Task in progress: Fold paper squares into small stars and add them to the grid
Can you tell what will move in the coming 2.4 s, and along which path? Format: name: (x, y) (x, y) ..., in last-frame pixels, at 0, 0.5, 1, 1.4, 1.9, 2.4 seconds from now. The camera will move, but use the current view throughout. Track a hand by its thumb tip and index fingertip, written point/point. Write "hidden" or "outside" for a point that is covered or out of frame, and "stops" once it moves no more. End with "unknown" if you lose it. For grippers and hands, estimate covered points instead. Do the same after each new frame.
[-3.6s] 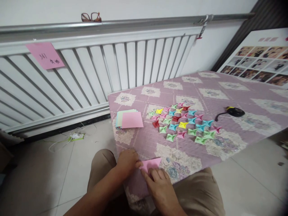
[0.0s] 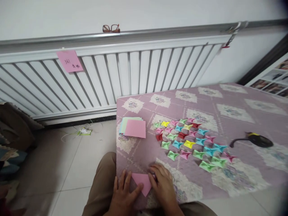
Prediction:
pink folded paper triangle: (143, 182) (143, 183) (140, 180) (140, 184) (143, 190) (145, 184)
left hand: (133, 201)/(142, 184) (137, 205)/(140, 185) (140, 202)/(146, 192) (139, 202)/(145, 195) (139, 213)/(143, 197) (140, 190)/(143, 191)
right hand: (150, 174)/(149, 169) (146, 175)/(146, 167) (144, 178)/(142, 173) (146, 179)/(145, 179) (147, 184)/(147, 187) (148, 182)/(149, 188)

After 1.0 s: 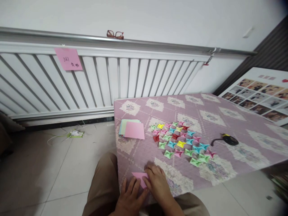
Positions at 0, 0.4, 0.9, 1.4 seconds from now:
pink folded paper triangle: (142, 179) (142, 182) (145, 187) (148, 181)
left hand: (143, 199)/(148, 189) (141, 199)/(147, 192) (142, 210)/(145, 194) (145, 187)/(146, 189)
right hand: (146, 176)/(144, 172) (148, 177)/(147, 177) (149, 182)/(149, 184) (152, 179)/(153, 184)

